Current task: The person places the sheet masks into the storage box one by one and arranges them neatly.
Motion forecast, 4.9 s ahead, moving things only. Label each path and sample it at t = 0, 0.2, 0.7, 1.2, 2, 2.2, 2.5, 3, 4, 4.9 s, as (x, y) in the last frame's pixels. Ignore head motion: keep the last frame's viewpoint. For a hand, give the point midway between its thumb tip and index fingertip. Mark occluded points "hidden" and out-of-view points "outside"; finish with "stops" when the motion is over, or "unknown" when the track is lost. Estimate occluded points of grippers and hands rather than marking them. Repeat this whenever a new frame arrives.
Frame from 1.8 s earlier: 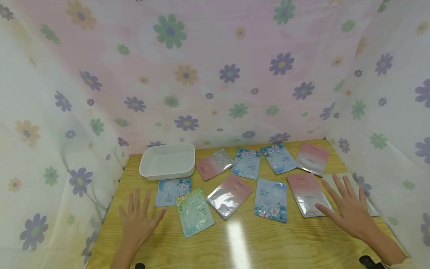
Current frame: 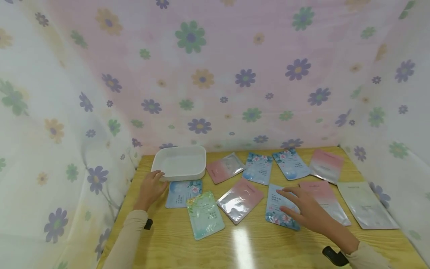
pink and silver sheet mask packet: (241, 200) (241, 200) (241, 200) (240, 200) (235, 194) (235, 193) (235, 193) (232, 195) (238, 193) (235, 182)
right hand: (284, 201) (273, 203) (254, 206) (238, 216) (246, 215) (249, 208) (250, 204) (251, 204) (253, 200) (253, 186)

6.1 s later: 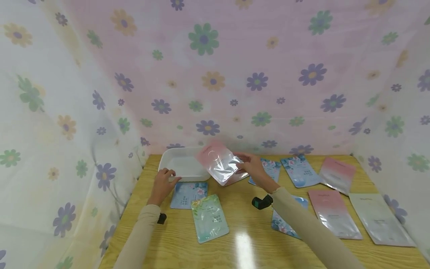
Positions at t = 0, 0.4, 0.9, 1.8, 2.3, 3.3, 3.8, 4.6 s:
pink and silver sheet mask packet: (220, 162) (204, 159) (194, 159) (188, 166) stops
right hand: (239, 159) (223, 155) (212, 153) (204, 161) (209, 164) (222, 184) (218, 195) (216, 203)

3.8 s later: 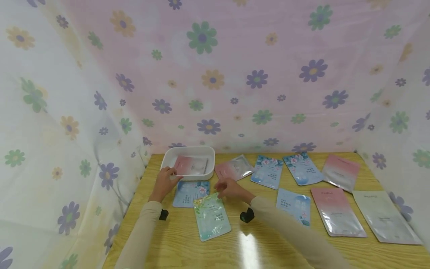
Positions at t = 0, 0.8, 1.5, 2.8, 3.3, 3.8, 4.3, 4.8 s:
green sheet mask packet: (212, 217) (211, 220) (213, 224) (223, 208) (225, 209) (222, 195) (215, 179) (206, 161)
right hand: (220, 193) (218, 202) (223, 207) (235, 191) (241, 195) (239, 183) (234, 169) (225, 153)

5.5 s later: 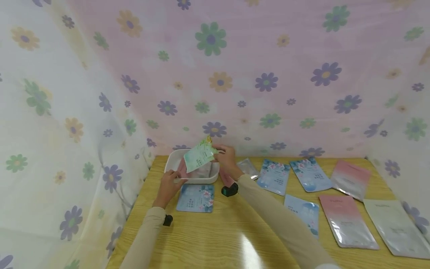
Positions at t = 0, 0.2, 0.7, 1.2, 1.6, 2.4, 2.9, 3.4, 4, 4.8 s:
green sheet mask packet: (200, 155) (200, 155) (195, 164) (195, 165) (195, 168) stops
right hand: (217, 150) (215, 152) (209, 159) (209, 165) (209, 172) (204, 171) (210, 181) (215, 193) (215, 202) (211, 204)

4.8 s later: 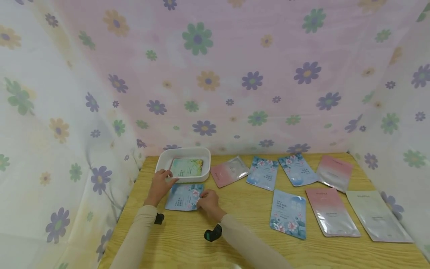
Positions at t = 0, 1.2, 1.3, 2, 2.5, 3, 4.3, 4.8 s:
blue floral sheet mask packet: (185, 197) (189, 196) (190, 196) (196, 192) (200, 186) (201, 172) (190, 157) (187, 159)
right hand: (203, 202) (206, 196) (207, 196) (212, 193) (219, 185) (221, 172) (206, 156) (203, 158)

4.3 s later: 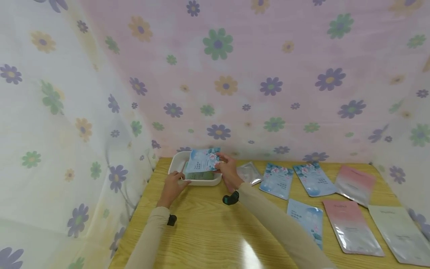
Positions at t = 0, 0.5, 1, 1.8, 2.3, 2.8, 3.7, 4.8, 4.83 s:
blue floral sheet mask packet: (203, 160) (200, 162) (199, 165) (198, 169) stops
right hand: (220, 160) (216, 161) (214, 164) (214, 168) (222, 172) (244, 177) (278, 190) (307, 208) (307, 208)

